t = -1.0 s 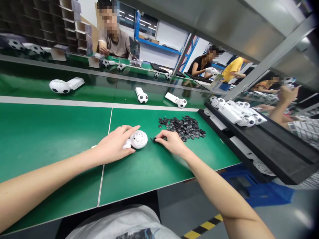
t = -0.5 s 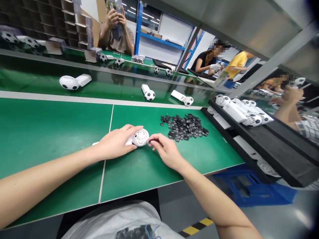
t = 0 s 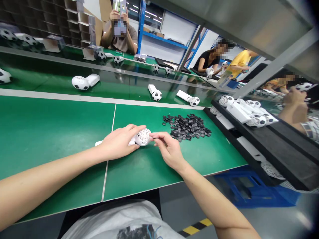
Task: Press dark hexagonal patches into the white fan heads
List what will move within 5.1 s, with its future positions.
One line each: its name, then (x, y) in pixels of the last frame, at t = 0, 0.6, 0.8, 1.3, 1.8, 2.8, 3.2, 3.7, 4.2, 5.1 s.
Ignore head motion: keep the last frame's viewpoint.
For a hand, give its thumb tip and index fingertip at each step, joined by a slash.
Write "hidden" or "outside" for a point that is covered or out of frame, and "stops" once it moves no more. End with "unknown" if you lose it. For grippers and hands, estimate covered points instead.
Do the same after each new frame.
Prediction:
white soccer-ball handheld fan: (134, 139) (134, 137) (135, 137) (134, 140) (131, 132) stops
black hexagonal patch: (151, 138) (143, 142) (143, 142) (143, 144) (134, 139) stops
black hexagonal patch: hidden hidden hidden hidden (164, 122) (152, 143) (146, 141) (145, 143) stops
left hand: (138, 144)/(145, 128) (144, 144)/(144, 130) (144, 144)/(144, 132) (141, 144)/(144, 131) (130, 133)/(148, 131) (141, 148)/(147, 129) (144, 147)/(147, 130) (146, 146)/(147, 130) (145, 145)/(147, 131) (142, 144)/(147, 132)
right hand: (155, 140)/(151, 138) (146, 143)/(148, 144) (144, 144)/(152, 137) (154, 131)/(157, 130) (163, 125)/(163, 124) (153, 142)/(152, 143) (149, 142)/(145, 139) (147, 144)/(146, 143) (145, 143)/(148, 144) (147, 135)/(151, 136)

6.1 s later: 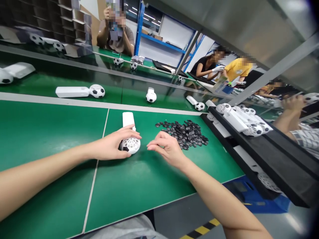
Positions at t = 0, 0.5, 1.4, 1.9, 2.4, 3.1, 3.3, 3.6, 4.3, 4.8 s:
white soccer-ball handheld fan: (130, 133) (127, 134) (132, 131) (129, 131) (122, 130) (120, 126) (134, 111) (186, 99) stops
white soccer-ball handheld fan: (151, 95) (151, 95) (151, 95) (151, 95) (151, 95) (151, 95) (151, 95) (181, 96) (180, 103) (137, 137)
black hexagonal patch: (148, 147) (134, 150) (131, 150) (123, 148) (109, 142) hidden hidden hidden hidden hidden
black hexagonal patch: hidden hidden hidden (159, 127) (131, 139) (120, 140) hidden hidden hidden hidden
left hand: (128, 153)/(141, 140) (128, 153)/(138, 138) (126, 150)/(137, 139) (125, 150)/(132, 137) (113, 146)/(124, 132) (119, 142)/(122, 134) (132, 123)/(134, 115) (157, 109)/(153, 93) (160, 123)/(169, 108) (133, 143)/(136, 124)
right hand: (148, 146)/(147, 148) (136, 151)/(133, 152) (143, 132)/(146, 132) (158, 127)/(158, 127) (131, 141)/(129, 143) (118, 139)/(123, 139) (142, 112)/(143, 110) (176, 101)/(181, 97) (172, 117)/(172, 103) (162, 125)/(159, 125)

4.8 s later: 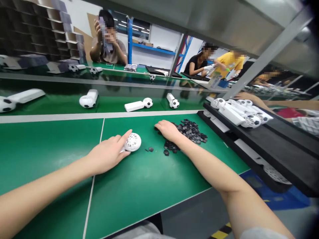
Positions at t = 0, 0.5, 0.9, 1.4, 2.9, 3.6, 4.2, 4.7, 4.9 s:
white soccer-ball handheld fan: (127, 145) (121, 150) (119, 152) (120, 148) (119, 140) (122, 139) (129, 141) stops
black hexagonal patch: (157, 128) (138, 150) (132, 150) (133, 149) (126, 144) (124, 143) hidden hidden hidden
black hexagonal patch: hidden hidden hidden hidden (138, 146) (135, 147) (130, 153) (126, 154) hidden
black hexagonal patch: hidden hidden hidden hidden hidden hidden (161, 128) (136, 154) (135, 153)
left hand: (128, 150)/(130, 131) (130, 154)/(131, 131) (135, 152)/(133, 135) (135, 151)/(133, 136) (140, 149)/(137, 133) (138, 150)/(138, 135) (137, 158)/(137, 140) (133, 159)/(137, 143) (137, 156)/(138, 144)
right hand: (158, 129)/(155, 129) (141, 149)/(139, 149) (133, 152)/(138, 146) (134, 150)/(138, 135) (139, 147)/(141, 145) (137, 148)/(142, 142) (163, 134)/(158, 134) (138, 154)/(137, 153) (135, 154)/(138, 153)

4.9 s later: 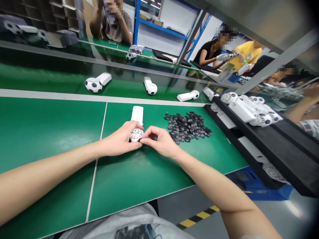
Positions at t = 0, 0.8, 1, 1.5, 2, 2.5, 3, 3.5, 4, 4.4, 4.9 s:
white soccer-ball handheld fan: (137, 125) (139, 129) (137, 130) (133, 127) (132, 124) (131, 125) (92, 75) (103, 81) stops
white soccer-ball handheld fan: (150, 86) (150, 86) (150, 86) (150, 86) (150, 86) (150, 86) (177, 83) (181, 79) (150, 138) (127, 146) (128, 150)
black hexagonal patch: (140, 140) (130, 140) (125, 139) (118, 134) hidden hidden hidden hidden hidden hidden hidden
black hexagonal patch: (157, 140) (156, 140) (156, 139) (152, 133) (129, 134) (128, 133) hidden hidden hidden hidden hidden
left hand: (141, 144)/(143, 131) (135, 147)/(141, 133) (129, 144)/(138, 131) (122, 139)/(132, 128) (131, 137)/(132, 127) (130, 135)/(132, 128) (98, 88)/(89, 78) (101, 88)/(89, 73) (136, 145)/(143, 123) (131, 146)/(133, 124) (135, 149)/(138, 125)
right hand: (140, 141)/(143, 140) (155, 142)/(151, 139) (158, 140)/(156, 139) (153, 134)/(151, 135) (132, 134)/(130, 136) (129, 133)/(132, 134) (173, 93)/(179, 86) (177, 88)/(183, 83) (150, 144)/(148, 125) (152, 142)/(148, 140) (153, 145)/(151, 142)

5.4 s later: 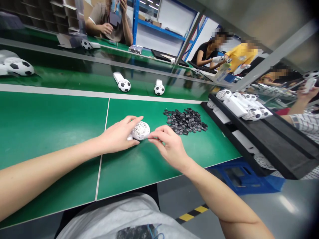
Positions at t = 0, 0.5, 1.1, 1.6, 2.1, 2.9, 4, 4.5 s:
white soccer-ball handheld fan: (133, 133) (132, 132) (140, 133) (144, 133) (142, 132) (137, 131) (139, 127) (140, 128)
black hexagonal patch: (149, 138) (141, 138) (142, 141) (141, 140) (141, 141) (138, 140) stops
black hexagonal patch: hidden hidden hidden (167, 134) (164, 137) (149, 143) (151, 143) (150, 146)
left hand: (139, 140)/(142, 118) (142, 140)/(144, 122) (141, 141)/(144, 124) (135, 137)/(149, 126) (136, 137)/(151, 128) (153, 149)/(151, 127) (153, 148)/(150, 132) (152, 150)/(148, 130)
right hand: (150, 139)/(147, 139) (144, 139)/(147, 138) (165, 134)/(165, 134) (167, 135)/(166, 135) (164, 137)/(164, 137) (151, 143)/(149, 144) (151, 144)/(153, 134) (153, 146)/(149, 145)

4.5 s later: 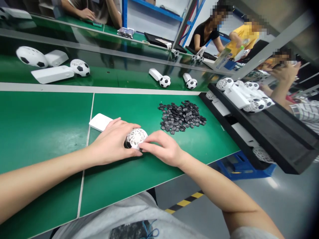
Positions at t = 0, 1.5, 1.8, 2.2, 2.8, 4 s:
white soccer-ball handheld fan: (124, 133) (125, 128) (127, 124) (129, 125) (129, 124) (130, 128)
black hexagonal patch: (141, 149) (132, 144) (131, 138) (123, 138) (124, 137) hidden
black hexagonal patch: hidden (165, 134) (162, 134) (152, 138) (138, 139) (121, 141)
left hand: (143, 153)/(140, 129) (136, 150)/(141, 128) (138, 145)/(140, 126) (127, 144)/(140, 128) (138, 144)/(140, 129) (122, 146)/(134, 132)
right hand: (145, 148)/(140, 147) (162, 131)/(161, 132) (164, 135)/(161, 133) (155, 139)/(151, 137) (141, 139)/(140, 138) (168, 128)/(165, 129)

